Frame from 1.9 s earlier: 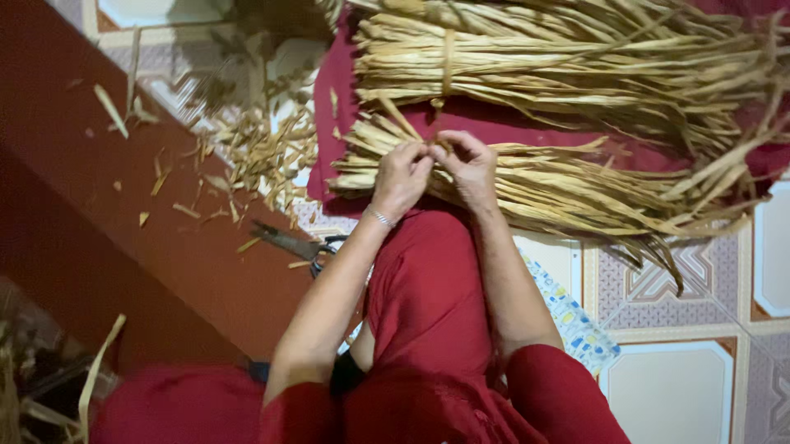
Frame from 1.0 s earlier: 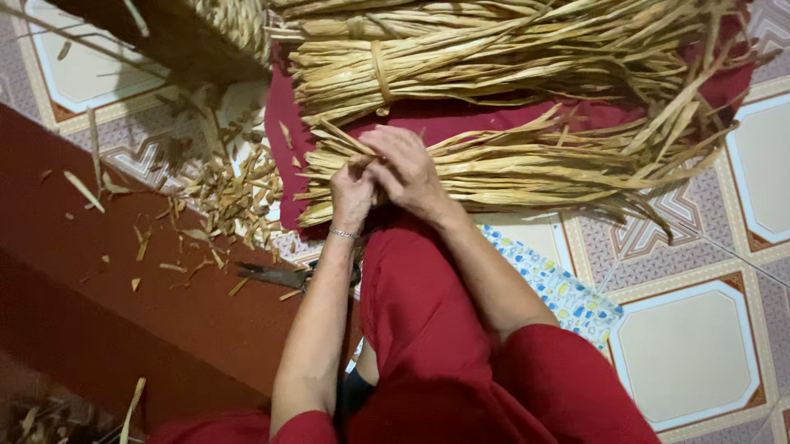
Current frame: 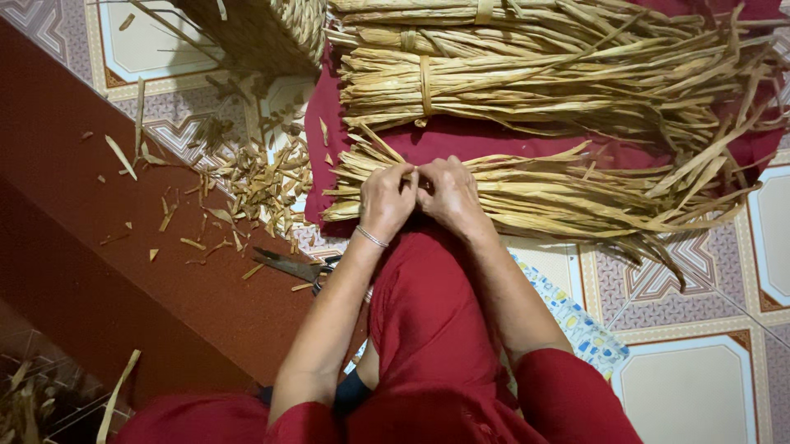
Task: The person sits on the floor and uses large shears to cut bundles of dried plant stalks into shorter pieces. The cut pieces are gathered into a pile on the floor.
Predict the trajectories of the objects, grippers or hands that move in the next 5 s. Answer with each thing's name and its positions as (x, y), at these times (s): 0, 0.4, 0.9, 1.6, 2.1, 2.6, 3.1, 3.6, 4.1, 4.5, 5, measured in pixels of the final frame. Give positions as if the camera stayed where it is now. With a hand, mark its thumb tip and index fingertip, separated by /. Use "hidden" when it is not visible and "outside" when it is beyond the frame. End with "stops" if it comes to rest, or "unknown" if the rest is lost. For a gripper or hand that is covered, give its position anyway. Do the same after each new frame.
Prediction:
tied bundle of dried stalks: (525, 195) (525, 195) (536, 204) (525, 207) (529, 212) (529, 214) (516, 196) (535, 162) (567, 127) outside (599, 10)
left hand: (415, 173)/(411, 168) (400, 172)/(399, 153) (426, 181)/(425, 172) (400, 167)/(409, 168) (411, 180)/(408, 184) (408, 175)/(406, 176) (398, 193)/(428, 148) (442, 187)/(463, 129) (414, 126)/(446, 82) outside (449, 40)/outside
right hand: (419, 185)/(421, 176) (412, 176)/(416, 165) (434, 175)/(436, 166) (432, 187)/(441, 186) (432, 195)/(451, 203) (439, 213)/(454, 221) (478, 249)/(479, 252) (598, 211)/(533, 167) (759, 150)/(736, 138) outside (774, 22)/(766, 36)

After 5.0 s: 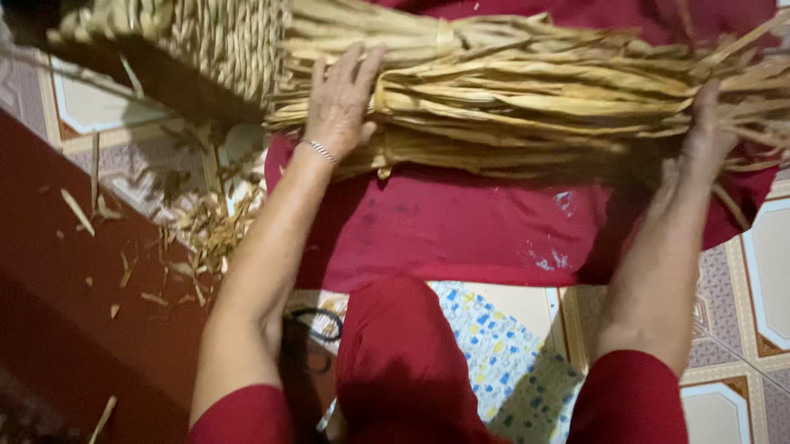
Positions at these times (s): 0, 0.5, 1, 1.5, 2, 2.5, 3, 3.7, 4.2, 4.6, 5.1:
tied bundle of dried stalks: (525, 99) (520, 110) (505, 117) (518, 111) (525, 111) (528, 100) (503, 82) (413, 76) (413, 76) (413, 76) hidden
large black shears: (306, 331) (306, 331) (306, 331) (306, 331) (306, 331) (306, 331) (306, 331) (332, 281) (344, 258) (361, 237) (382, 231)
left hand: (374, 134)/(382, 51) (222, 105)/(256, 82) (249, 99)/(260, 81) (307, 104)/(293, 74) (337, 103)/(325, 87) (395, 100)/(382, 76) (301, 102)/(281, 74) (174, 242)/(181, 237) (175, 280)/(174, 278) (150, 441)/outside outside

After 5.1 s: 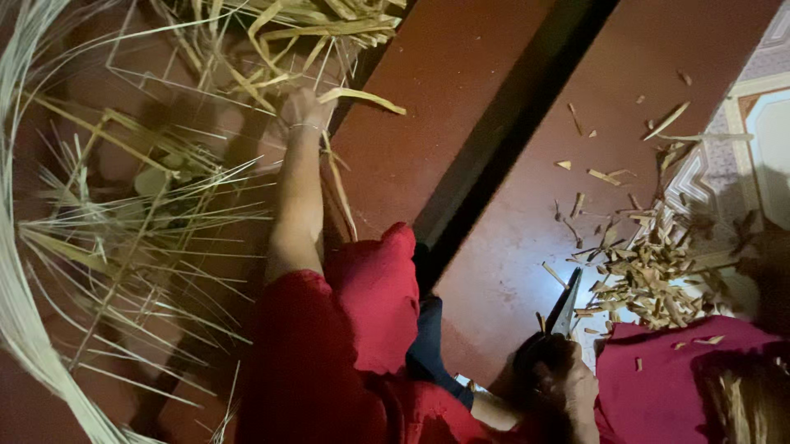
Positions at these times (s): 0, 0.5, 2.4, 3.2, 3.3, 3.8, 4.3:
large black shears: (555, 333) (559, 329) (646, 370) (627, 327) (625, 326) (622, 319) (627, 325)
loose bunch of dried stalks: hidden hidden hidden (327, 22) (318, 26) (297, 83) (326, 39)
left hand: (332, 102)/(318, 105) (296, 75)/(291, 76) unknown
right hand: (538, 367)/(567, 346) (540, 362)/(569, 344) (634, 377)/(651, 367) (629, 330)/(623, 327) (630, 328)/(621, 328) (627, 315)/(617, 324) (618, 322)/(627, 310)

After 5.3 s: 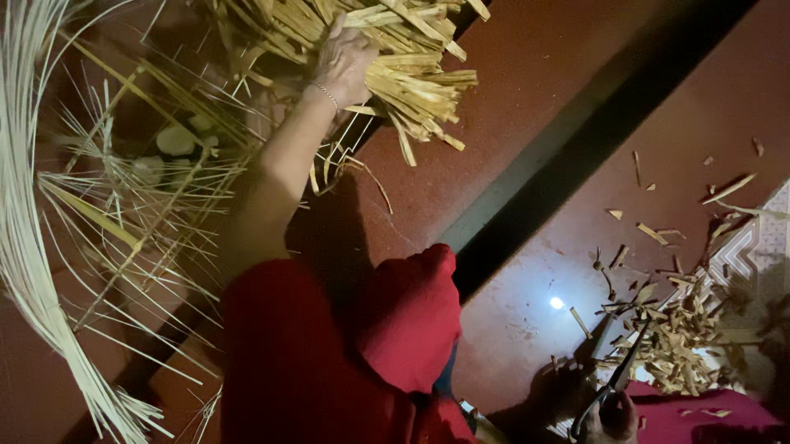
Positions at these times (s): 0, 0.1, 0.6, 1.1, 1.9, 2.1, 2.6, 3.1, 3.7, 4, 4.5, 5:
large black shears: (615, 382) (617, 384) (625, 391) (618, 389) (608, 392) (608, 393) (641, 424) outside outside outside outside outside
loose bunch of dried stalks: (352, 68) (349, 71) (359, 126) (370, 120) (377, 84) (380, 89) (712, 324) outside outside outside outside outside
small handful of dried stalks: hidden hidden hidden hidden hidden hidden hidden hidden (738, 305) (738, 305) (728, 297) outside
left hand: (360, 89)/(372, 56) (366, 98)/(367, 73) (388, 149)/(425, 111) (390, 121)/(393, 114) (380, 88)/(386, 63) (369, 93)/(383, 57) (487, 105)/outside (684, 252)/(713, 229) (655, 354)/(689, 308) (626, 314)/(641, 291) (709, 319)/(741, 321) (729, 392)/(723, 379)
right hand: (605, 378)/(620, 364) (608, 378)/(619, 365) (612, 385)/(623, 375) (622, 381)/(611, 370) (591, 393)/(611, 386) (590, 398)/(616, 395) (621, 431)/(642, 435) outside outside outside outside outside

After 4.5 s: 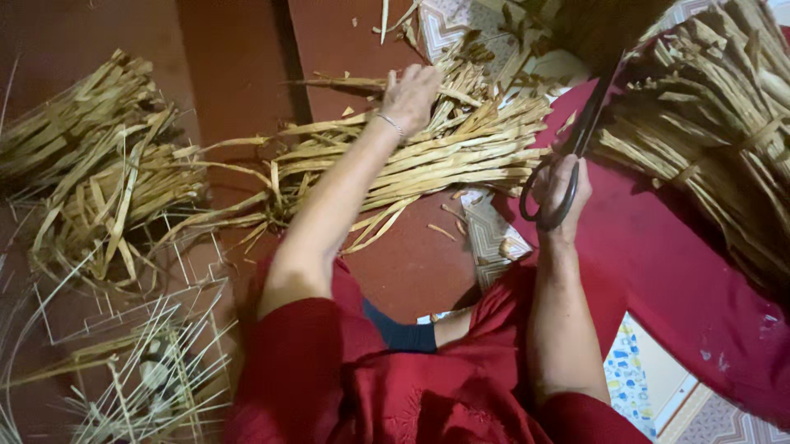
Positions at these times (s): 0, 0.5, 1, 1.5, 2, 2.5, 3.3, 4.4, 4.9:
large black shears: (575, 148) (563, 148) (585, 139) (539, 155) (521, 163) (491, 178) (564, 156) (596, 150) (584, 150)
loose bunch of dried stalks: (401, 160) (401, 160) (401, 160) (401, 160) (401, 160) (401, 160) (401, 160) (429, 172) (410, 169)
small handful of dried stalks: (389, 85) (483, 94) (506, 179) (474, 194) (470, 180) (455, 161) (394, 113) (465, 146) (520, 179)
left hand: (429, 97)/(440, 77) (458, 119)/(450, 117) (479, 193)/(477, 175) (497, 168)/(500, 158) (478, 144)/(481, 130) (463, 119)/(465, 108) (408, 59)/(404, 64) (458, 159)/(446, 155) (510, 193)/(512, 166)
right hand: (572, 154)/(552, 148) (548, 158)/(542, 150) (534, 162)/(558, 133) (497, 176)/(521, 148) (485, 178)/(504, 160) (467, 200)/(496, 161) (547, 166)/(539, 164) (542, 169)/(559, 145) (532, 171)/(556, 143)

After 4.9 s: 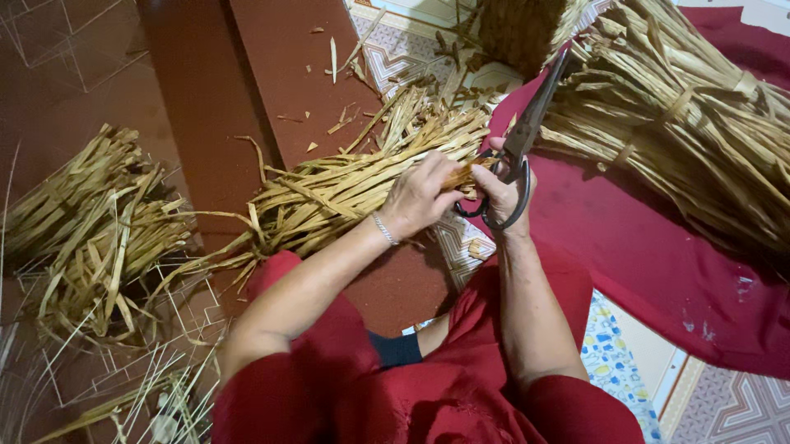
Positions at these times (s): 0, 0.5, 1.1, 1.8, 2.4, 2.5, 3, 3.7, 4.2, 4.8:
large black shears: (517, 146) (513, 150) (510, 155) (457, 167) (455, 173) (455, 173) (569, 148) (524, 156) (509, 151) (503, 164)
small handful of dried stalks: (457, 176) (442, 176) (444, 171) (397, 130) (397, 130) (400, 127) (420, 130) (415, 134) (422, 118) (438, 164)
left hand: (458, 193)/(455, 168) (451, 180)/(451, 174) (450, 175)/(450, 176) (415, 132)/(415, 134) (414, 131)/(416, 135) (415, 129)/(416, 136) (427, 140)/(424, 118) (434, 143)/(430, 137) (431, 122)/(427, 112) (451, 184)/(448, 177)
right hand: (475, 170)/(494, 143) (470, 172)/(492, 142) (468, 175)/(489, 145) (450, 190)/(454, 163) (448, 192)/(450, 171) (451, 186)/(451, 173) (571, 151)/(544, 143) (513, 160)/(507, 157) (503, 165)/(492, 170) (469, 179)/(486, 150)

